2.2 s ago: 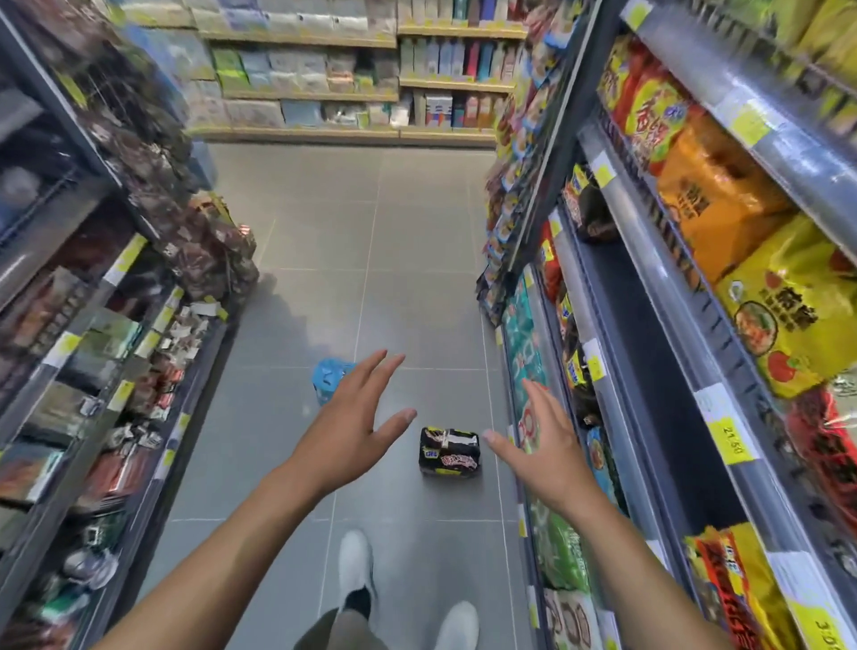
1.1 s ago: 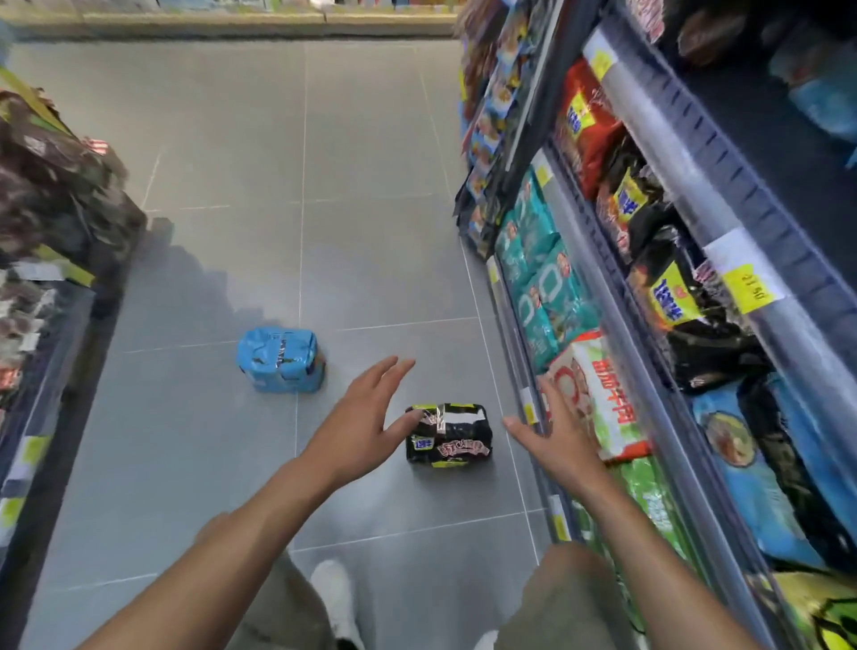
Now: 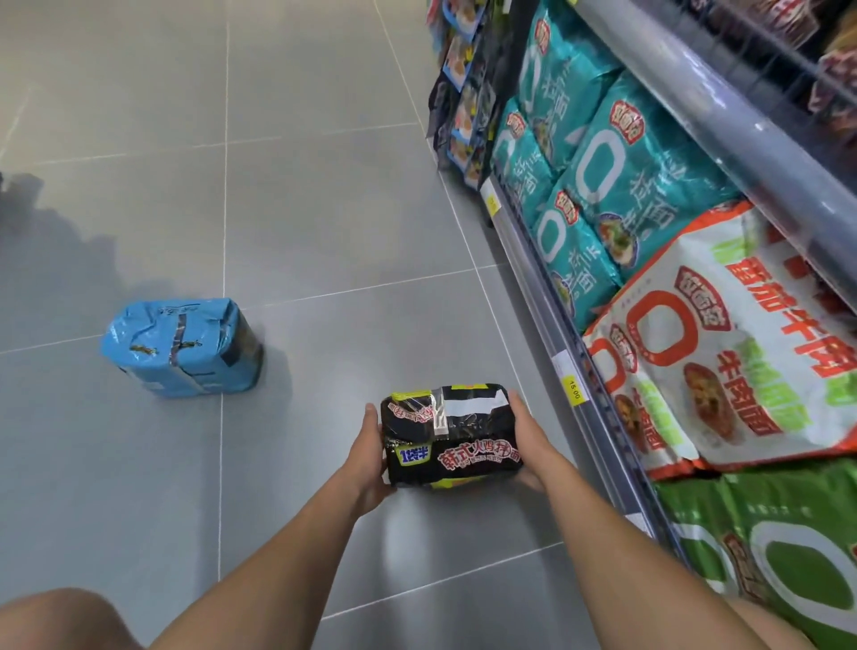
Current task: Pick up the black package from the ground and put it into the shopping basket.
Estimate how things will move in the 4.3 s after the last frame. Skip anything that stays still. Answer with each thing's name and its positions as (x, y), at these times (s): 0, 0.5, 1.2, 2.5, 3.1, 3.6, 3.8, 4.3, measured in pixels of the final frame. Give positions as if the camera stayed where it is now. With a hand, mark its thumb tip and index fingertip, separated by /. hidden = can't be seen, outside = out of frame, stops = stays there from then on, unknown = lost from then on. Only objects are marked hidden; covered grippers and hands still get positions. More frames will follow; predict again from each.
left hand: (371, 408)/(410, 425) (363, 382)/(415, 417) unknown

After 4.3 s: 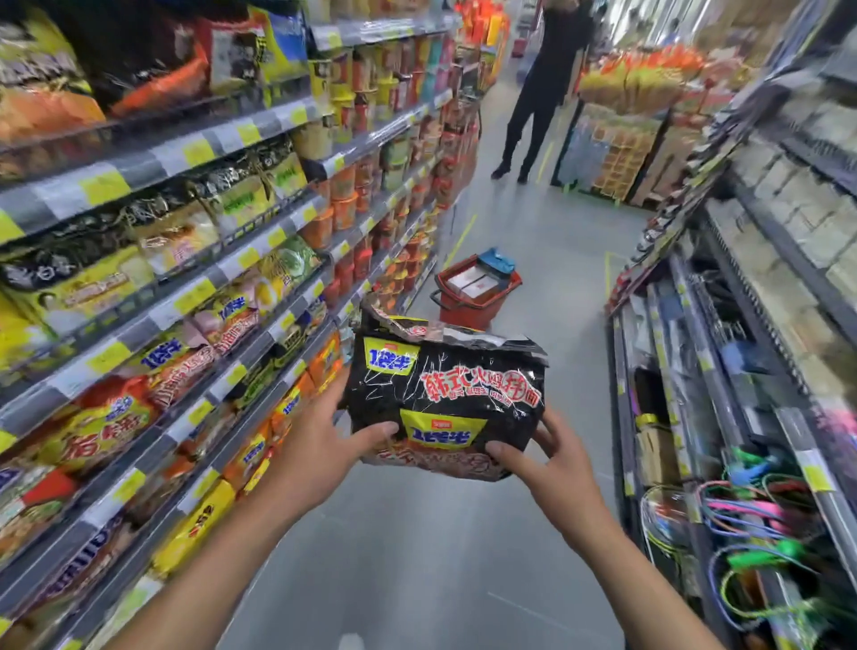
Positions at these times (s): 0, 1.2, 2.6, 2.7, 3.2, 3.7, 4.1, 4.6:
black noodle package: (446, 397) (528, 223) (502, 213) (500, 218) (492, 244) (491, 238) (492, 229) (492, 229)
left hand: (396, 422)/(381, 368) (503, 227)/(500, 210) (487, 213)/(485, 211) (482, 218)/(483, 216) (472, 242)/(475, 243) (475, 235)/(475, 233) (489, 200)/(495, 192) (498, 152)/(497, 143)
right hand: (487, 448)/(506, 398) (545, 250)/(555, 236) (512, 218)/(513, 220) (509, 225)/(511, 223) (500, 248)/(503, 249) (501, 235)/(508, 247) (504, 198)/(520, 201) (510, 148)/(523, 144)

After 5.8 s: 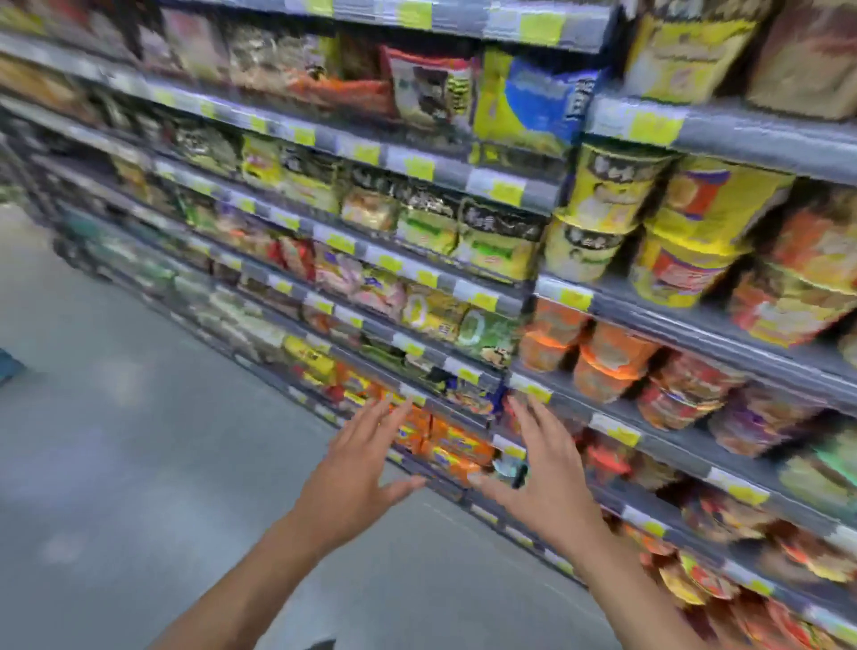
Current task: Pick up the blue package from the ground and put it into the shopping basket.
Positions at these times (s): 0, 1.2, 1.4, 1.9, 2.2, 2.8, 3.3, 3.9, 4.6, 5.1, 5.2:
blue noodle package: (7, 366) (7, 366) (7, 366) (7, 366) (7, 366) (7, 366) (7, 366) (7, 366) (7, 366) outside outside
left hand: (421, 476)/(407, 398) (145, 386)/(80, 359) (127, 371)/(65, 349) outside outside outside outside outside outside outside outside
right hand: (472, 470)/(508, 393) (194, 356)/(192, 294) (176, 342)/(174, 284) (35, 309)/(42, 264) outside outside outside outside outside outside outside

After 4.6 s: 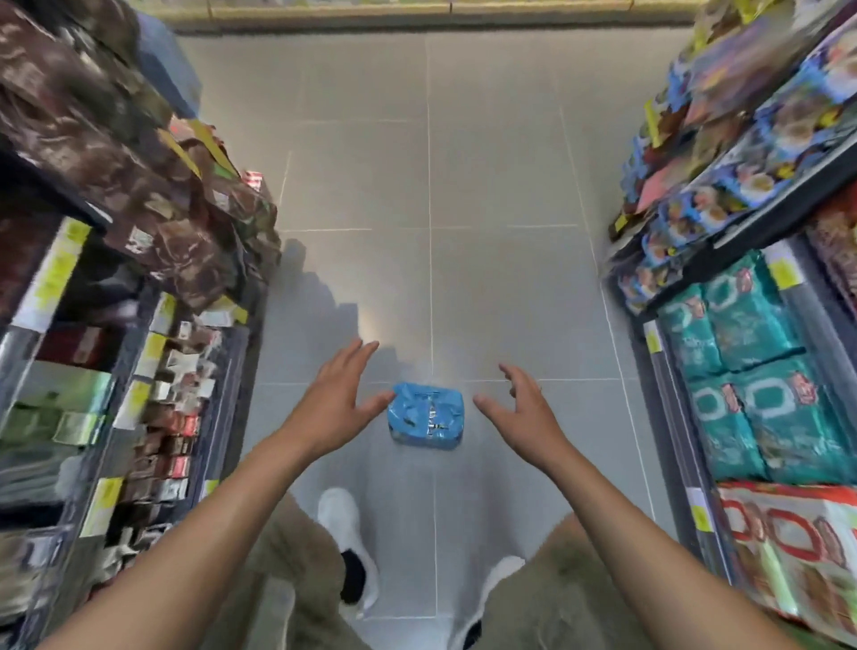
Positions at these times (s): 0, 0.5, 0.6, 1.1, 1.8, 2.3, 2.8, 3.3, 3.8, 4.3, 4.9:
blue noodle package: (426, 414) (427, 413) (428, 413) (428, 405) (495, 310) outside outside outside hidden hidden hidden
left hand: (392, 391)/(374, 341) (403, 377)/(389, 383) (398, 379)/(403, 392) (395, 372)/(406, 383) (442, 231)/(446, 211) outside outside unknown
right hand: (476, 397)/(500, 364) (450, 400)/(474, 400) (441, 400)/(463, 402) (432, 398)/(442, 394) (553, 309)/(575, 288) outside outside unknown

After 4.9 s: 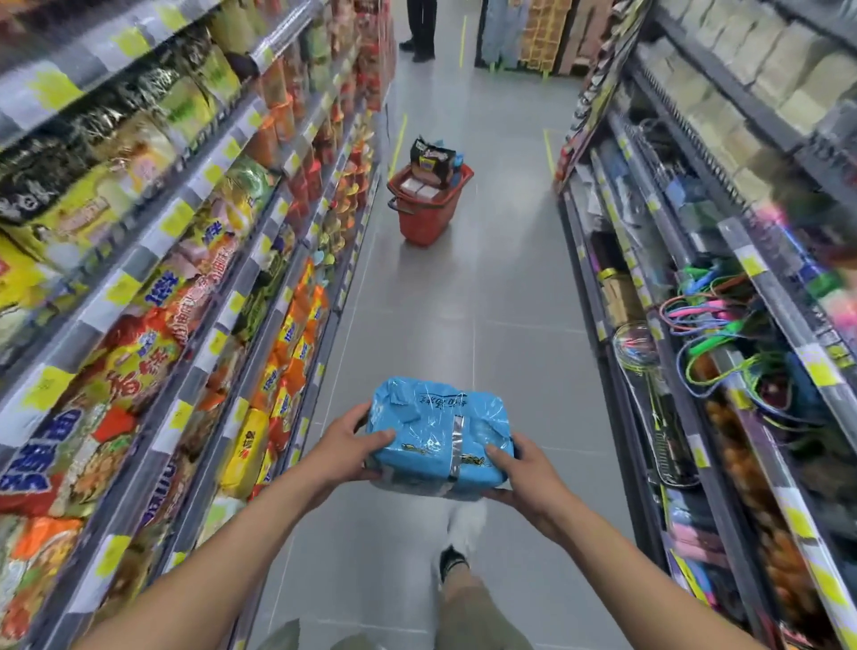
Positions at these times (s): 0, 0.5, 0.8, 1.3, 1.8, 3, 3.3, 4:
blue noodle package: (439, 437) (464, 269) (441, 217) (407, 151) (420, 125) (422, 141) (425, 148) (427, 126)
left hand: (393, 430)/(387, 399) (431, 260)/(430, 243) (411, 207)/(408, 198) (381, 143)/(380, 135) (399, 118)/(399, 112) (404, 137)/(408, 136) (410, 144)/(409, 145) (416, 120)/(419, 117)
right hand: (487, 449)/(484, 432) (500, 278)/(495, 272) (472, 223)/(469, 221) (434, 156)/(432, 155) (441, 133)/(440, 131) (436, 147)/(435, 146) (433, 152)/(436, 152) (429, 121)/(441, 137)

